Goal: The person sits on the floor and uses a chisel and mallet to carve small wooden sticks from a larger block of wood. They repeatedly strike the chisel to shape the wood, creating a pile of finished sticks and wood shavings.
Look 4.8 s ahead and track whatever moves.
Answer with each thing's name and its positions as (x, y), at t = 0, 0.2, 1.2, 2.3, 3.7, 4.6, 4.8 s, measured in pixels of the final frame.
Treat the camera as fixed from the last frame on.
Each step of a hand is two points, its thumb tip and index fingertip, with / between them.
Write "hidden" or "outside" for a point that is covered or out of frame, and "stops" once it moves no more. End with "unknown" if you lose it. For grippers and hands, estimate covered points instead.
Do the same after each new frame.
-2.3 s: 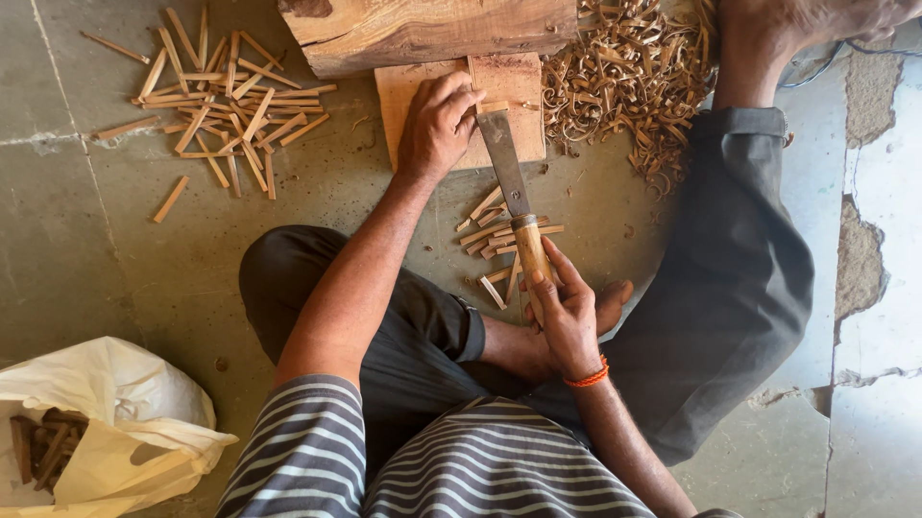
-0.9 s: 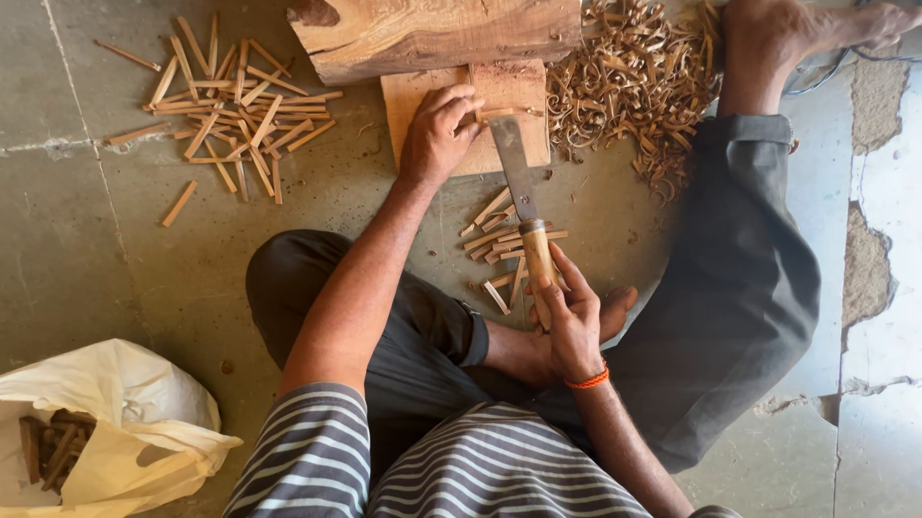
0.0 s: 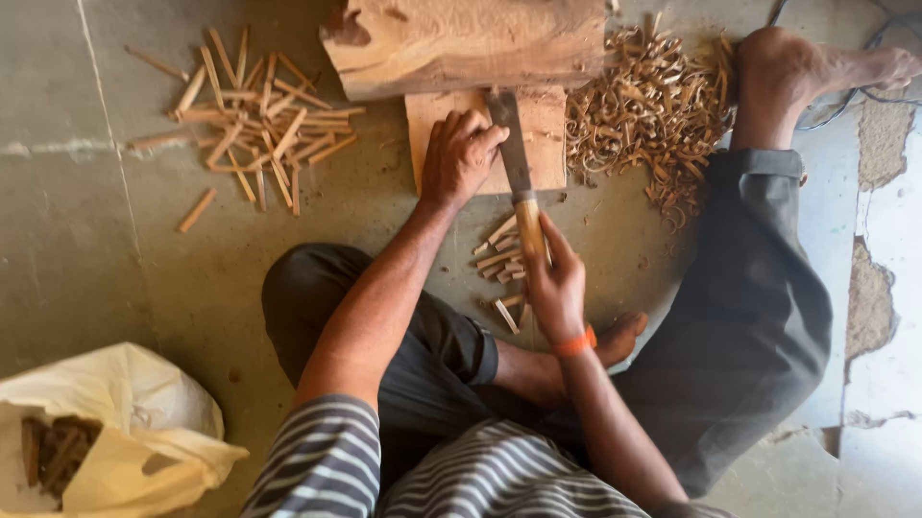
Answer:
flat chisel with wooden handle: (523, 197) (535, 210) (521, 200) (541, 249) (576, 238) (534, 231) (524, 203)
left hand: (498, 149)/(501, 139) (502, 148)/(505, 128) (497, 142)/(506, 115) (498, 152)/(499, 125) (506, 157)/(503, 145) stops
right hand: (527, 256)/(544, 223) (537, 259)/(549, 228) (535, 247)/(537, 220) (552, 305)/(559, 270) (575, 293)/(587, 262) (539, 289)/(550, 257) (529, 263)/(543, 231)

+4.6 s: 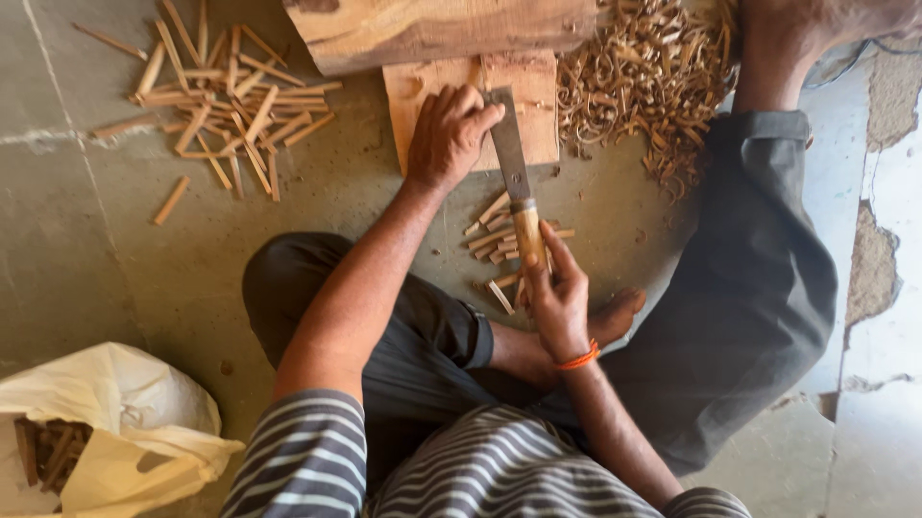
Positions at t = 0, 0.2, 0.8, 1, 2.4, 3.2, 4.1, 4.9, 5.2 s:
flat chisel with wooden handle: (523, 206) (512, 176) (511, 178) (558, 190) (546, 224) (518, 185) (563, 216) (547, 215) (543, 217)
left hand: (486, 118)/(494, 122) (482, 120)/(494, 118) (491, 120)/(495, 110) (494, 109)/(483, 102) (491, 132)/(488, 111) (489, 120)/(496, 109) (501, 127)/(494, 114) (492, 132)/(490, 113) (489, 132)/(486, 119)
right hand: (529, 266)/(541, 233) (518, 240)/(532, 205) (521, 224)/(533, 194) (554, 248)/(566, 214) (550, 278)/(564, 242) (519, 238)/(535, 206) (569, 268)/(572, 237) (555, 267)/(561, 234) (547, 269)/(555, 236)

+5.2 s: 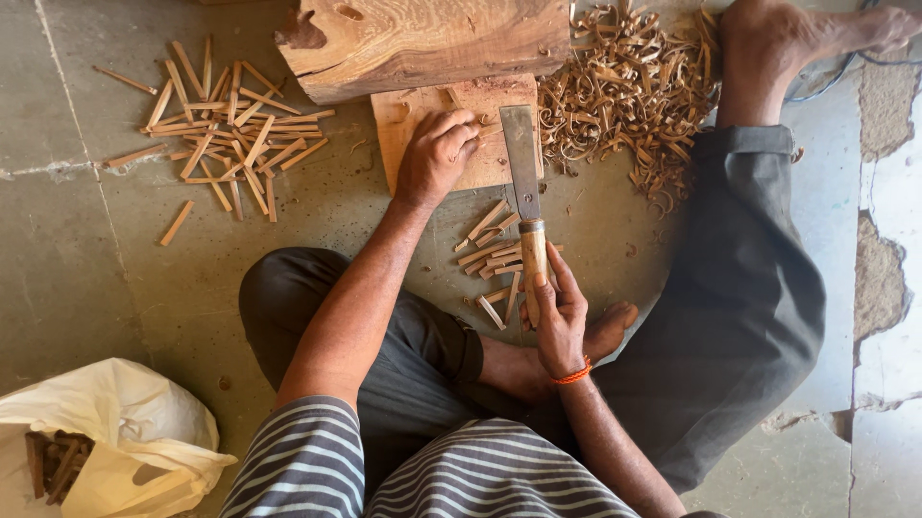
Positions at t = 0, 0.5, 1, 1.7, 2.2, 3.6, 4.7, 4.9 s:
flat chisel with wooden handle: (532, 226) (518, 229) (498, 212) (516, 254) (525, 246) (573, 239) (625, 249) (654, 257)
small wooden stick: (457, 102) (459, 101) (427, 100) (374, 97) hidden hidden hidden hidden
left hand: (479, 145)/(474, 132) (471, 141)/(463, 134) (465, 140)/(466, 130) (357, 104)/(359, 90) (362, 146)/(359, 104) (417, 163)/(400, 140) (478, 119)/(483, 109) (654, 128)/(656, 125)
right hand: (537, 277)/(546, 244) (527, 281)/(536, 246) (503, 249)/(515, 218) (524, 300)/(530, 268) (530, 292)/(536, 258) (572, 294)/(577, 260) (612, 300)/(621, 268) (634, 306)/(647, 275)

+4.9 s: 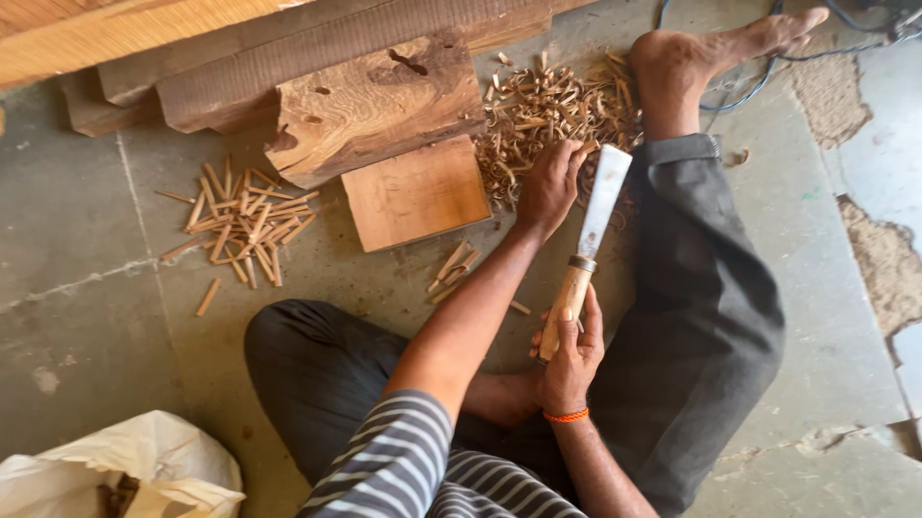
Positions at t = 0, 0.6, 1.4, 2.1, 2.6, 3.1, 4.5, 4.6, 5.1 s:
flat chisel with wooden handle: (582, 263) (540, 258) (471, 256) (480, 252) (477, 254) (475, 253) (425, 266) (421, 246) (470, 231)
small wooden stick: hidden hidden hidden (356, 168) (388, 159) (389, 157) (392, 167) (387, 165) (395, 164)
flat wooden support strip: hidden (379, 182) (344, 191) (344, 191) (385, 176) hidden hidden hidden (381, 185)
left hand: (575, 152)/(578, 150) (398, 198)/(394, 180) (450, 245)/(440, 241) (372, 182)/(368, 168) (414, 187)/(399, 169) (423, 193)/(409, 170) (408, 193)/(406, 194) (403, 194)/(405, 190) (422, 196)/(407, 173)
right hand: (567, 312)/(585, 283) (531, 309)/(548, 277) (490, 299)/(496, 273) (496, 296)/(504, 270) (487, 297)/(495, 272) (487, 297)/(498, 273) (427, 308)/(446, 277) (427, 292)/(443, 264) (471, 282)/(485, 255)

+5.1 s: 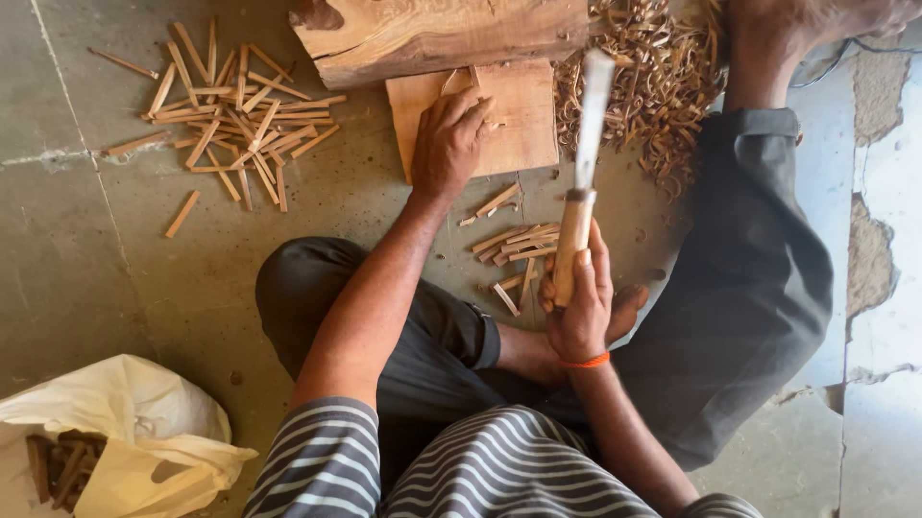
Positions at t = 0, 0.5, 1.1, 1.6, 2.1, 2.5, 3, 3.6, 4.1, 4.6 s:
flat chisel with wooden handle: (581, 196) (559, 216) (558, 216) (551, 215) (525, 223) (503, 177) (556, 223) (531, 224) (508, 179) (572, 209)
left hand: (492, 130)/(488, 98) (450, 74)/(444, 71) (487, 123)/(480, 113) (483, 125)/(475, 100) (472, 118)/(479, 118) (473, 130)/(481, 120) (482, 124)/(480, 111) (477, 123)/(478, 107) (479, 116)/(488, 113) (488, 122)/(486, 108)
right hand: (582, 257)/(586, 223) (569, 274)/(576, 241) (564, 270)/(572, 239) (556, 270)/(565, 236) (536, 276)/(543, 242) (518, 229)/(524, 195) (565, 279)/(573, 242) (543, 278)/(551, 244) (515, 226)/(524, 190) (580, 265)/(587, 229)

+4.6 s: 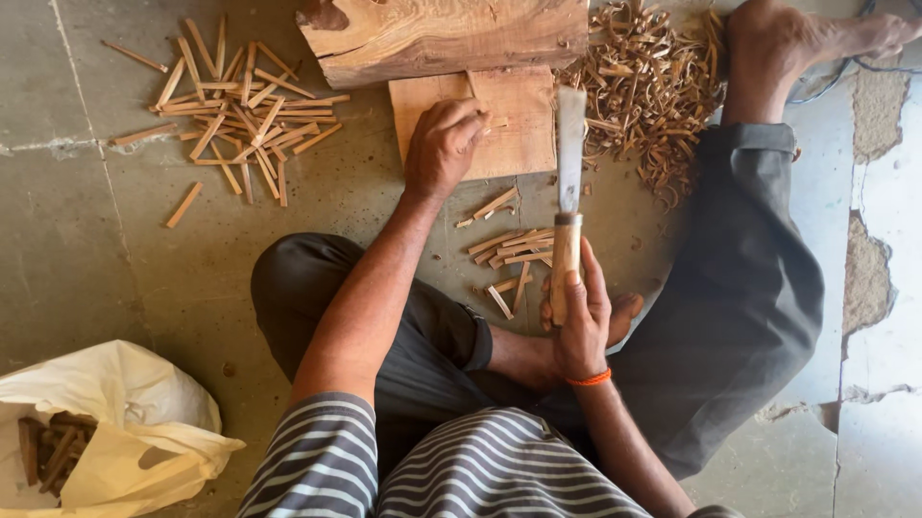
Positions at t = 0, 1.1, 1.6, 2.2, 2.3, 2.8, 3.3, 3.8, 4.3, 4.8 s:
flat chisel with wooden handle: (568, 219) (508, 182) (507, 174) (562, 246) (559, 240) (558, 239) (522, 223) (515, 203) (508, 180) (552, 230)
small wooden stick: (471, 88) hidden hidden (483, 111) (483, 111) (477, 99) (473, 92) (476, 85) (481, 89) (486, 93)
left hand: (487, 131)/(486, 118) (480, 124)/(487, 118) (478, 113)/(480, 98) (469, 99)/(461, 95) (489, 139)/(474, 114) (490, 143)/(493, 126) (485, 130)/(486, 108) (479, 126)/(492, 122) (481, 135)/(486, 118) (488, 134)/(493, 122)
right hand: (574, 274)/(582, 239) (515, 230)/(524, 196) (527, 224)/(527, 195) (569, 293)/(572, 263) (571, 291)/(572, 261) (559, 293)/(574, 257) (531, 280)/(542, 245) (520, 247)/(530, 214) (523, 231)/(526, 202) (561, 278)/(561, 250)

